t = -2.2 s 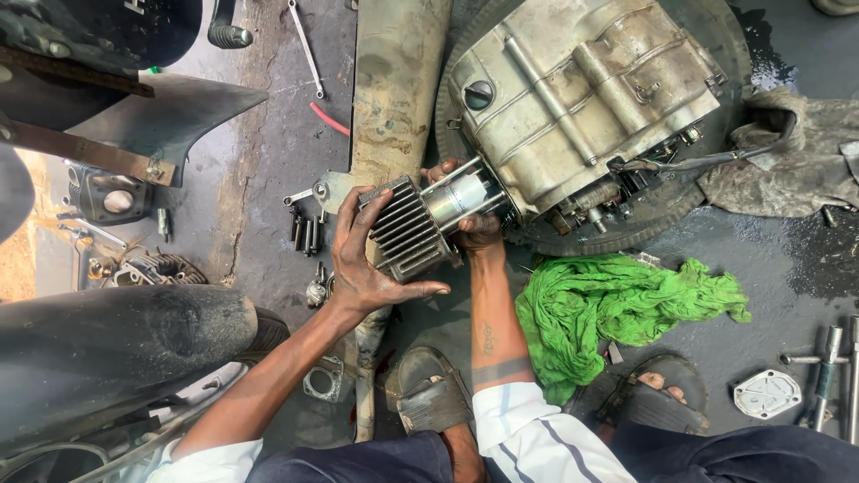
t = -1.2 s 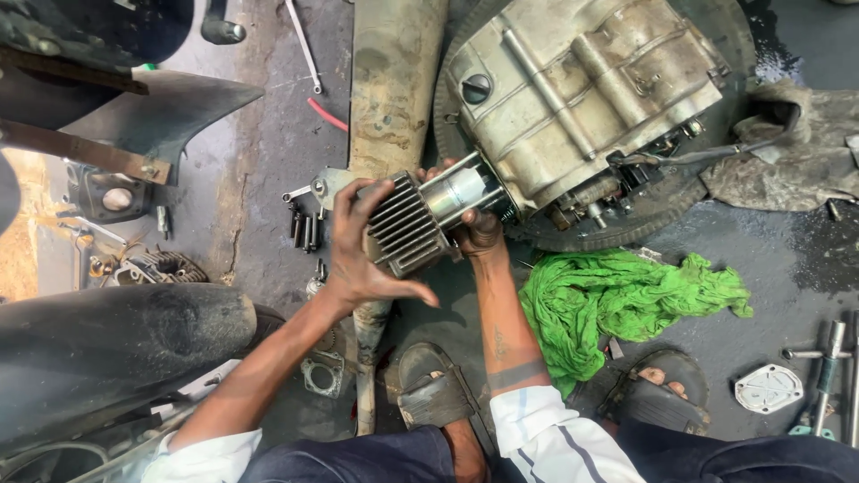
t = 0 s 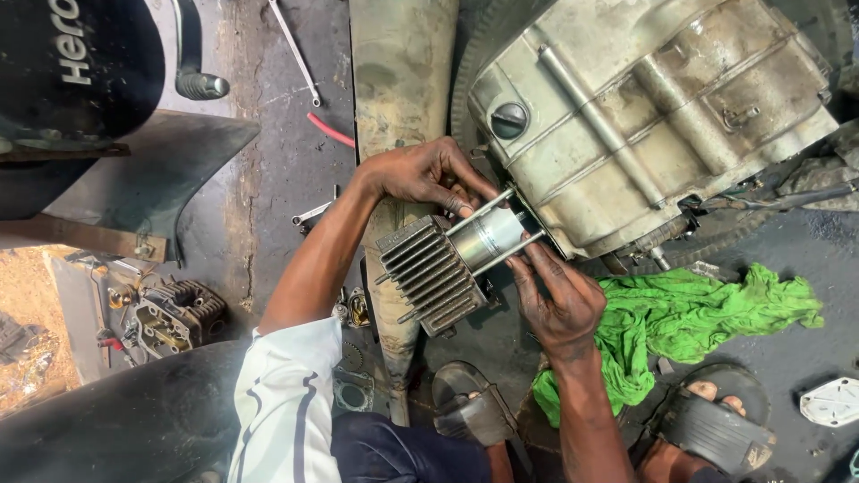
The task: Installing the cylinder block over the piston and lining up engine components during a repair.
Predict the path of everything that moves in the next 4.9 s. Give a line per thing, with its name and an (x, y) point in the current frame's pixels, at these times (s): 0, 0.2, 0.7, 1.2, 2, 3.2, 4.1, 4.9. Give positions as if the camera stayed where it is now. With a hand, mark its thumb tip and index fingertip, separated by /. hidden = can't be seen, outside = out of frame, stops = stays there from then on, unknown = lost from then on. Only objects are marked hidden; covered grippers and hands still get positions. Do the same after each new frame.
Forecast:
finned cylinder block: (432, 275) (427, 271) (428, 266) (448, 284) (487, 262) (463, 243) (460, 241) (461, 232)
silver piston: (502, 229) (499, 226) (502, 222) (513, 220) (527, 200) (536, 186) (534, 189) (533, 181)
left hand: (469, 216)/(499, 196) (468, 211)/(497, 193) (469, 208)/(495, 189) (499, 283)/(477, 216) (532, 329)/(451, 203) (504, 313)/(403, 192) (498, 308)/(427, 191) (498, 291)/(419, 198)
right hand: (513, 261)/(530, 239) (510, 261)/(525, 240) (511, 260)/(528, 236) (526, 255)/(542, 236) (538, 245)/(543, 225) (537, 224)/(515, 158) (531, 222)/(514, 168) (531, 214)/(515, 151)

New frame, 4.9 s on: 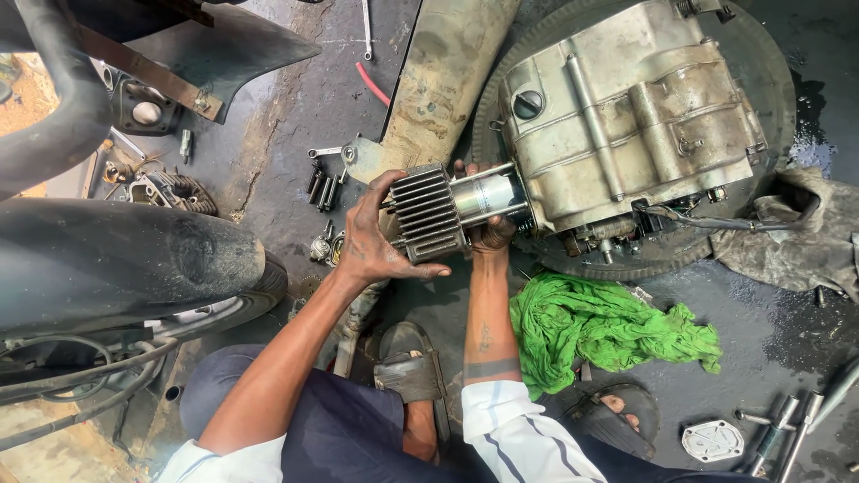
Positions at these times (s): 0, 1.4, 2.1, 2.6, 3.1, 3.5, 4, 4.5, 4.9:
right hand: (487, 218)/(490, 166) (501, 227)/(488, 168) (489, 231)/(492, 182) (490, 232)/(488, 185) (492, 234)/(478, 179) (493, 234)/(486, 181) (490, 239)/(483, 186) (499, 225)/(494, 179) (492, 235)/(487, 181)

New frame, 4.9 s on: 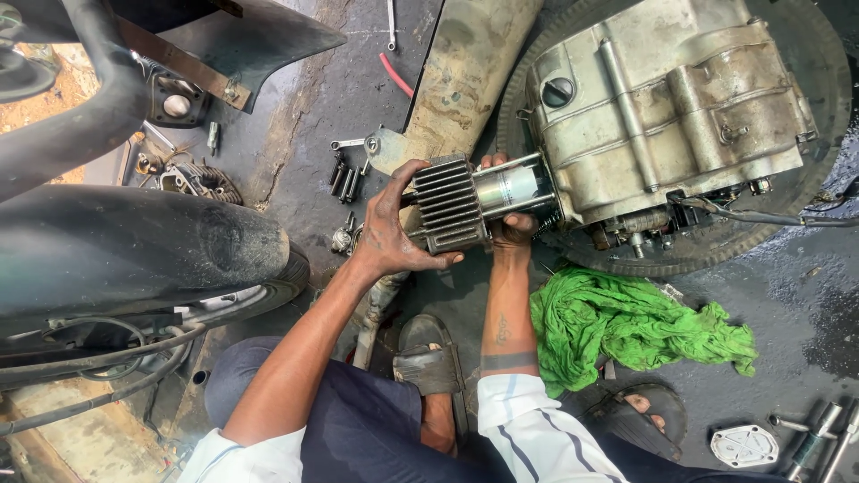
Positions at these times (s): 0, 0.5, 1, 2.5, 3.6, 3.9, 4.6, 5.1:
left hand: (457, 255)/(428, 159) (458, 254)/(429, 159) (459, 256)/(427, 159) (460, 263)/(430, 162) (458, 263)/(441, 162) (462, 260)/(434, 164) (459, 267)/(447, 166) (466, 272)/(446, 162)

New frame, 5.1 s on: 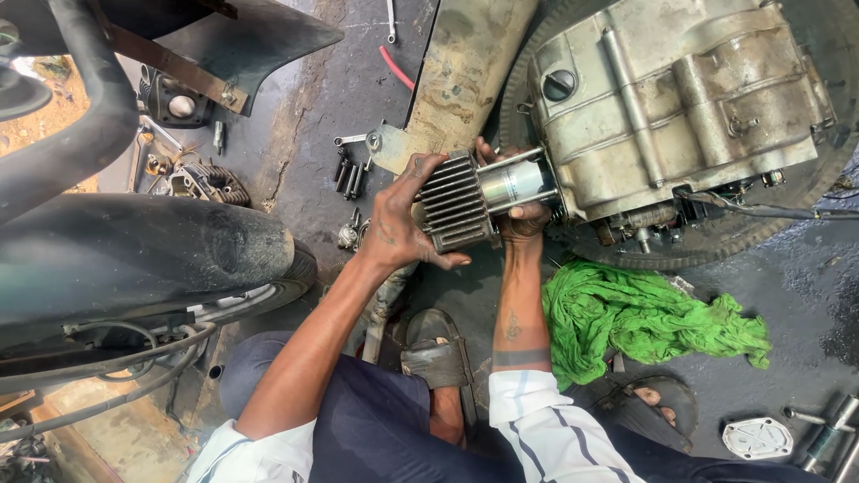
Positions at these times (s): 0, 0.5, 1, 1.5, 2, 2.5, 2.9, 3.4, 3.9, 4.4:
finned cylinder block: (454, 203) (452, 204) (449, 202) (448, 208) (451, 206) (462, 216) (466, 210) stops
left hand: (468, 265)/(444, 153) (453, 269)/(448, 154) (459, 258)/(436, 154) (456, 263)/(441, 162) (460, 273)/(453, 155) (436, 280)/(528, 174) (433, 253)/(532, 157) (439, 250)/(535, 151) (440, 249)/(532, 153) (446, 238)/(530, 151)
right hand: (511, 208)/(512, 155) (511, 214)/(502, 161) (512, 214)/(514, 163) (509, 220)/(510, 171) (510, 218)/(503, 167) (506, 217)/(512, 136) (509, 212)/(504, 157) (510, 203)/(539, 197) (519, 191)/(551, 181) (524, 187)/(542, 179)

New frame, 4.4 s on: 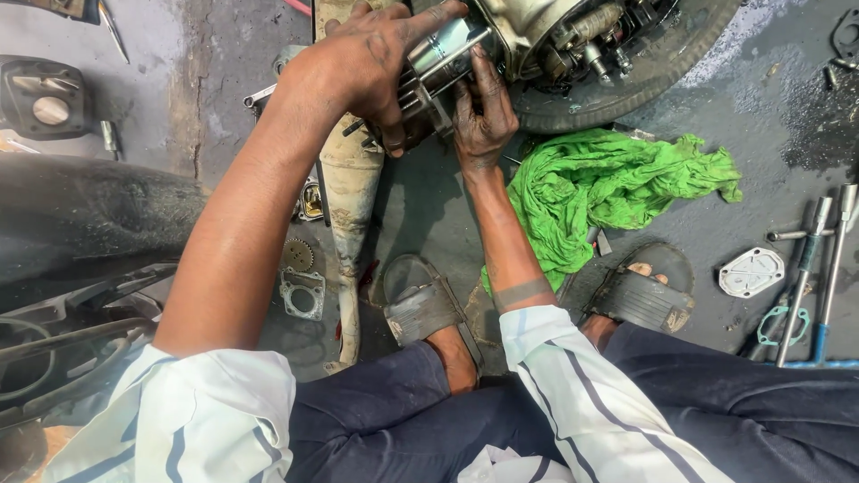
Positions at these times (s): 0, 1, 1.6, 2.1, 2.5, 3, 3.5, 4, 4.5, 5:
finned cylinder block: (408, 99) (411, 106) (411, 108) (416, 104) (415, 108) (411, 109) (409, 111) (415, 117) stops
silver piston: (452, 38) (448, 46) (451, 50) (453, 48) (455, 49) (452, 56) (451, 51) (458, 76) (459, 80) (458, 84)
left hand: (391, 144)/(458, 7) (384, 154)/(456, 11) (386, 154)/(460, 16) (390, 153)/(463, 15) (385, 154)/(461, 17) (388, 157)/(461, 24) (390, 154)/(463, 23) (394, 164)/(470, 34) (394, 169)/(472, 41) (395, 170)/(472, 43)
right hand: (462, 80)/(478, 53) (459, 84)/(473, 61) (456, 83)/(474, 62) (458, 88)/(484, 63) (453, 84)/(473, 56) (451, 86)/(472, 62) (459, 114)/(462, 113) (459, 101)/(437, 73) (457, 107)/(434, 58) (454, 114)/(437, 64)

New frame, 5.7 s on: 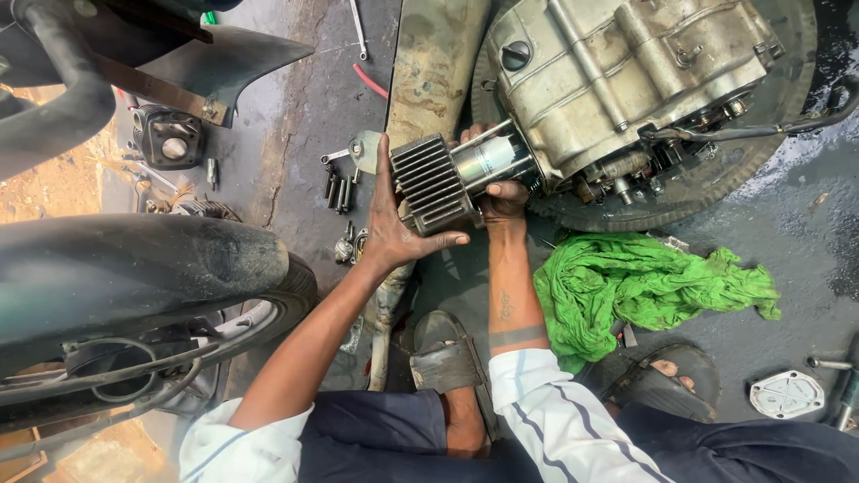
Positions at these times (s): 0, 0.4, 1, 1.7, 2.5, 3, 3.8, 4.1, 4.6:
left hand: (465, 245)/(381, 135) (463, 241)/(386, 131) (463, 238)/(384, 126) (461, 255)/(382, 131) (456, 232)/(391, 139) (452, 230)/(380, 135) stops
right hand: (494, 185)/(492, 125) (488, 181)/(481, 123) (484, 182)/(481, 135) (488, 184)/(483, 138) (489, 184)/(487, 139) (485, 187)/(479, 141) (485, 189)/(469, 135) (485, 189)/(467, 138) (512, 177)/(490, 135)

